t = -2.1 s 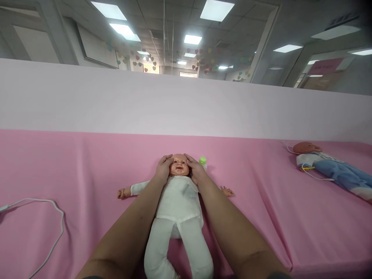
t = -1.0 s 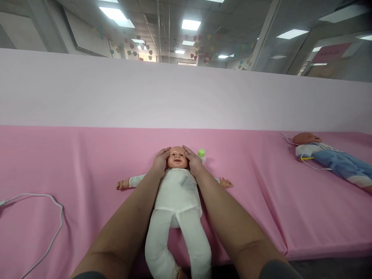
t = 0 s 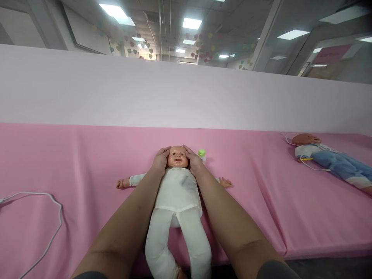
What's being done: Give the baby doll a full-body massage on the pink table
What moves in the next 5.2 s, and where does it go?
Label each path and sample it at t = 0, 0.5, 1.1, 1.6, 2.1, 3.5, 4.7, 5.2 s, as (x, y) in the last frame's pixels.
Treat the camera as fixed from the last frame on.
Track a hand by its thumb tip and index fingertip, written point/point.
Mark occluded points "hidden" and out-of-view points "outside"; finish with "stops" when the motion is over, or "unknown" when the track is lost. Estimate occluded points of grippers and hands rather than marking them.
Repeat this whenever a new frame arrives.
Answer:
left hand: (172, 150)/(171, 149) (178, 153)/(172, 149) (173, 149)/(171, 150) (180, 154)/(172, 150) (173, 152)/(172, 150) (176, 157)/(168, 147) (173, 156)/(166, 147) (168, 152)/(167, 147)
right hand: (184, 152)/(183, 146) (180, 154)/(182, 148) (184, 152)/(184, 146) (181, 155)/(183, 149) (185, 153)/(184, 147) (176, 156)/(183, 144) (178, 155)/(180, 145) (182, 152)/(180, 146)

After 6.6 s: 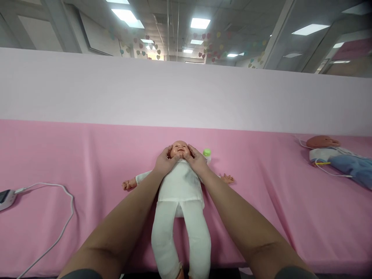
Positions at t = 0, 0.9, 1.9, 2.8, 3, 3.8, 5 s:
left hand: (179, 154)/(173, 146) (172, 150)/(172, 146) (172, 151)/(171, 146) (176, 152)/(172, 146) (173, 151)/(172, 146) (177, 155)/(170, 146) (148, 171)/(145, 159)

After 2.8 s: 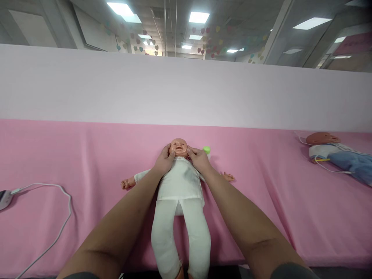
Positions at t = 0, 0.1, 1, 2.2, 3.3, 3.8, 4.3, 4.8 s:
left hand: (174, 150)/(171, 144) (172, 149)/(171, 144) (176, 154)/(169, 145) (146, 170)/(144, 158) (202, 145)/(207, 154) (177, 155)/(183, 159) (157, 152)/(176, 154) (145, 149)/(164, 151)
right hand: (187, 149)/(184, 148) (188, 147)/(185, 151) (183, 153)/(184, 146) (210, 173)/(212, 164) (204, 160)/(201, 144) (196, 160)/(199, 141) (156, 210)/(158, 166) (152, 218)/(152, 176)

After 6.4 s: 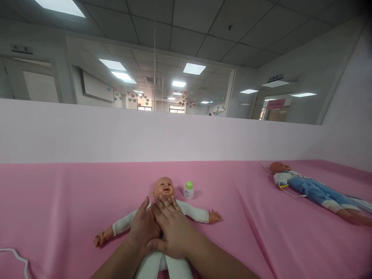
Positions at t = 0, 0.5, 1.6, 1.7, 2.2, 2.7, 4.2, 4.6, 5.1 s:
left hand: (153, 197)/(167, 194) (127, 190)/(149, 187) (141, 193)/(155, 188) (146, 195)/(159, 190) (143, 193)/(154, 189) (156, 198)/(169, 196) (156, 201)/(161, 201) (161, 202)/(167, 203) (176, 252)/(184, 227)
right hand: (147, 244)/(151, 203) (141, 272)/(141, 218) outside/(143, 213) (141, 268)/(146, 209) (146, 261)/(150, 212) (151, 244)/(155, 205) (160, 250)/(156, 223) (180, 215)/(178, 206) (183, 214)/(177, 207)

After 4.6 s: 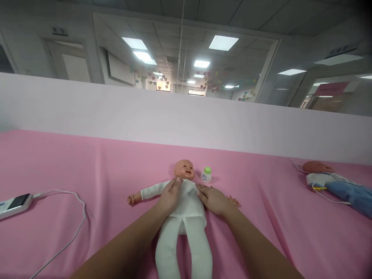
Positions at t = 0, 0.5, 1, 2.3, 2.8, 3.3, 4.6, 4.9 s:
left hand: (181, 179)/(186, 181) (195, 221)/(203, 203) (174, 190)/(175, 183) (192, 244)/(196, 209) (184, 194)/(184, 182) (178, 190)/(176, 181) (199, 232)/(202, 205) (191, 202)/(194, 188)
right hand: (197, 193)/(195, 185) (201, 193)/(194, 186) (204, 200)/(198, 189) (195, 194)/(194, 188) (196, 195)/(193, 188) (179, 246)/(169, 221) (197, 191)/(195, 188) (196, 192)/(196, 184)

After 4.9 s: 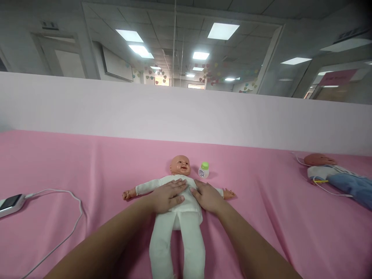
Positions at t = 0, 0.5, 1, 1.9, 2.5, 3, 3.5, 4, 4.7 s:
left hand: (185, 199)/(189, 185) (174, 185)/(176, 177) (171, 183)/(175, 177) (157, 191)/(168, 179) (144, 180)/(142, 176) (142, 176)/(136, 166) (139, 173)/(140, 172) stops
right hand: (192, 189)/(192, 181) (191, 192)/(191, 182) (172, 258)/(160, 226) (207, 199)/(205, 182) (214, 188)/(217, 182) (222, 179)/(222, 176) (220, 177)/(217, 176) (218, 177)/(217, 182) (219, 183)/(215, 180)

